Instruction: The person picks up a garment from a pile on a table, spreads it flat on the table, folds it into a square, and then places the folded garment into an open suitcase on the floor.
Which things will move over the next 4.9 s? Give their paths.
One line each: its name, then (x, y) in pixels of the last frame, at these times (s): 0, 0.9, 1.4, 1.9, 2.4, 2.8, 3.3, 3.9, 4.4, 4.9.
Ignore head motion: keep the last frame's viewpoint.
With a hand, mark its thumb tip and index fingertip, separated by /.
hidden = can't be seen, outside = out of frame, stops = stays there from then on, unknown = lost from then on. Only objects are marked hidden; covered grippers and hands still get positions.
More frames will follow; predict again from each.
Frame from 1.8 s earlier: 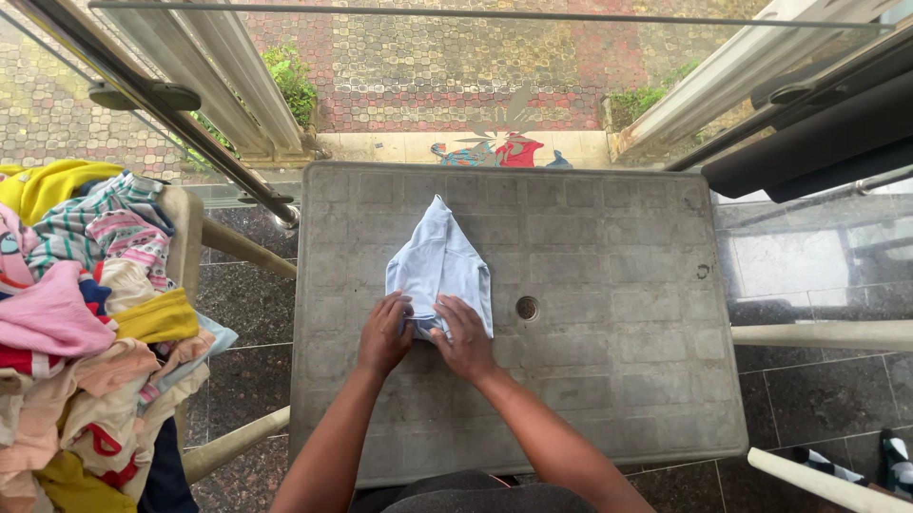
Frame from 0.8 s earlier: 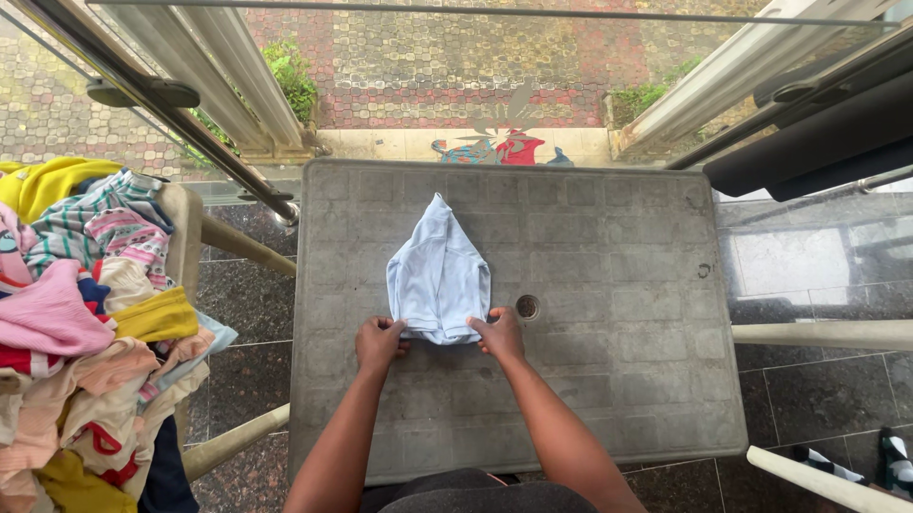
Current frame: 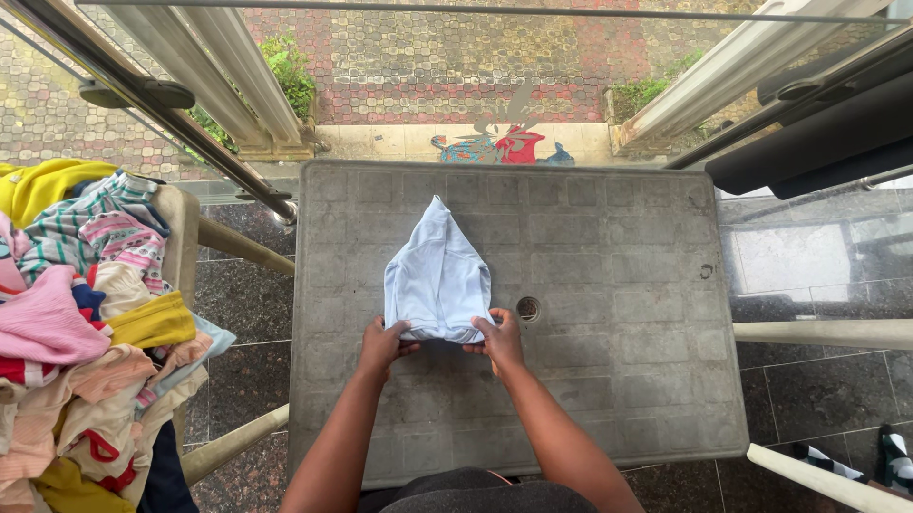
light blue baby garment: (437, 278) (444, 248) (447, 250) (446, 242) (445, 241) (443, 243) (436, 247) (428, 238) (432, 269) (429, 270)
left hand: (406, 322)/(399, 319) (407, 240)/(408, 239) (410, 230)/(408, 228) (410, 219)/(405, 215) (440, 262)/(439, 231) (437, 260)/(431, 229) (425, 301)/(418, 298) (411, 248)/(413, 245) (421, 301)/(412, 288) (411, 271)/(400, 285)
right hand: (474, 317)/(487, 311) (482, 239)/(479, 237) (485, 234)/(481, 226) (484, 222)/(483, 214) (449, 261)/(453, 230) (464, 248)/(480, 217) (432, 240)/(441, 195) (453, 234)/(452, 222) (453, 289)/(453, 271) (449, 255)/(461, 261)

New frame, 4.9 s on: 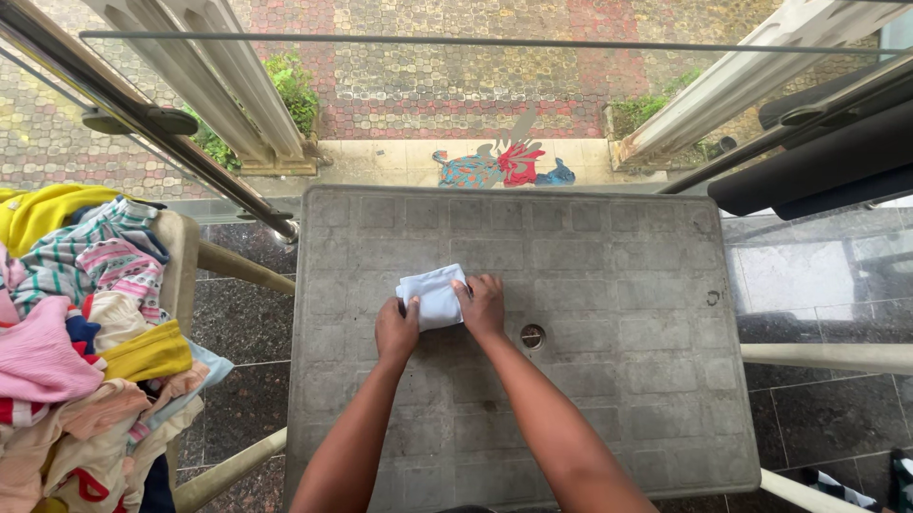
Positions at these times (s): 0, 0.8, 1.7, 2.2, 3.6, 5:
left hand: (416, 298)/(405, 311) (434, 316)/(425, 285) (433, 303)/(425, 277) (431, 306)/(415, 276) (406, 326)/(416, 292) (436, 296)/(433, 268)
right hand: (455, 281)/(467, 287) (434, 310)/(435, 279) (445, 304)/(447, 275) (446, 299)/(451, 269) (483, 318)/(480, 297) (446, 322)/(449, 290)

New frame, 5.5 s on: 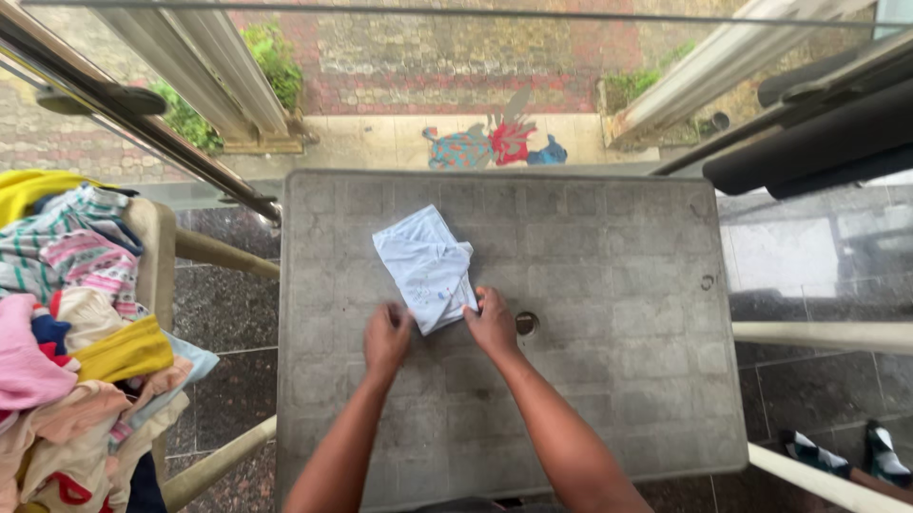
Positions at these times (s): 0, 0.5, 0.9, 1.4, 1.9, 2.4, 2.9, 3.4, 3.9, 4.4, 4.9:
light blue baby garment: (425, 266) (422, 262) (420, 242) (413, 237) (411, 242) (414, 246) (415, 250) (430, 266) (425, 270) (427, 263) (432, 265)
left hand: (406, 306)/(393, 304) (413, 302)/(411, 304) (397, 260)/(400, 256) (417, 268)/(400, 237) (420, 267)/(406, 237) (399, 260)/(387, 258) (409, 256)/(375, 248) (385, 288)/(399, 276) (406, 283)/(403, 257) (427, 293)/(412, 258) (414, 275)/(388, 265)
right hand: (467, 301)/(479, 289) (460, 293)/(459, 291) (449, 249)/(447, 251) (436, 259)/(428, 238) (430, 253)/(430, 225) (438, 245)/(451, 234) (437, 243)/(455, 211) (470, 289)/(462, 277) (435, 274)/(436, 243) (435, 279)/(449, 239) (453, 254)/(473, 235)

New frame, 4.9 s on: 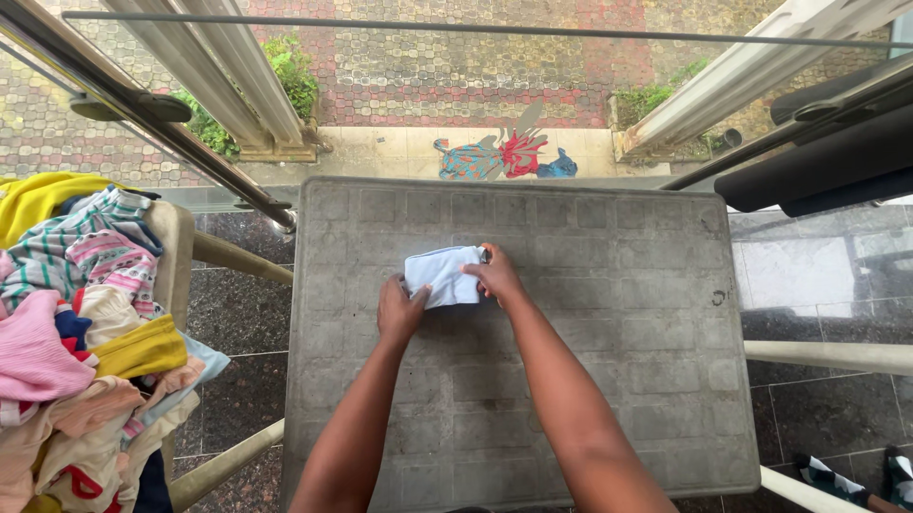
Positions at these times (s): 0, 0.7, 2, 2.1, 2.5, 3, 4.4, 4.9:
light blue baby garment: (444, 276) (444, 273) (435, 288) (436, 291) (439, 303) (430, 360) outside outside
left hand: (425, 286)/(400, 276) (409, 306)/(415, 280) (419, 289)/(395, 284) (417, 287)/(392, 281) (414, 297)/(411, 293) (404, 351)/(406, 329) outside outside
right hand: (464, 265)/(484, 247) (493, 294)/(472, 274) (458, 282)/(480, 273) (458, 282)/(480, 275) (464, 290)/(466, 291) (465, 360)/(453, 328) outside outside

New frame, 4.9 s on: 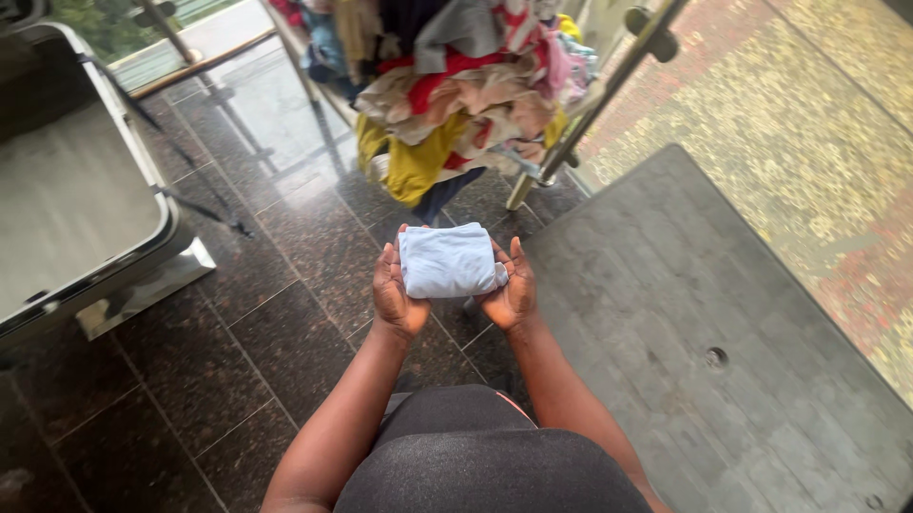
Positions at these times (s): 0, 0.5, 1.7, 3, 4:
light blue baby garment: (448, 261) (360, 280) (244, 306) (52, 306) outside
left hand: (386, 246)/(409, 226) (279, 278)/(312, 252) (170, 322)/(184, 296) (11, 323)/outside outside
right hand: (518, 238)/(479, 234) (426, 243)/(385, 247) (293, 252)/(262, 270) (74, 277)/(69, 258) outside

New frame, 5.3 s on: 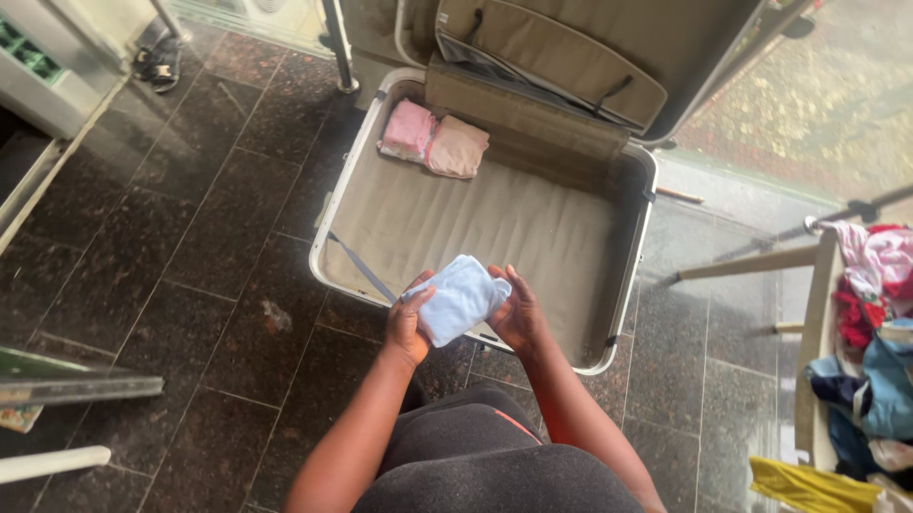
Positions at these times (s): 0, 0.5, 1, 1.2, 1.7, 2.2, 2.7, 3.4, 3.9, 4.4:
light blue baby garment: (456, 299) (454, 270) (468, 241) (469, 236) (463, 219) (447, 192) (430, 167) (430, 167) (444, 163) (437, 166)
left hand: (431, 292)/(432, 272) (428, 259)/(431, 246) (443, 248)/(449, 231) (453, 248)/(454, 235) (452, 232)/(445, 221) (438, 201)/(433, 194) (419, 172)/(408, 161) (428, 194)/(421, 171) (445, 201)/(430, 179) (446, 197)/(435, 168)
right hand: (511, 270)/(487, 269) (479, 261)/(471, 253) (484, 222)/(479, 212) (490, 222)/(479, 218) (480, 213)/(473, 206) (460, 192)/(457, 183) (445, 170)/(455, 162) (436, 174)/(428, 155) (460, 183)/(467, 164) (444, 184)/(448, 182)

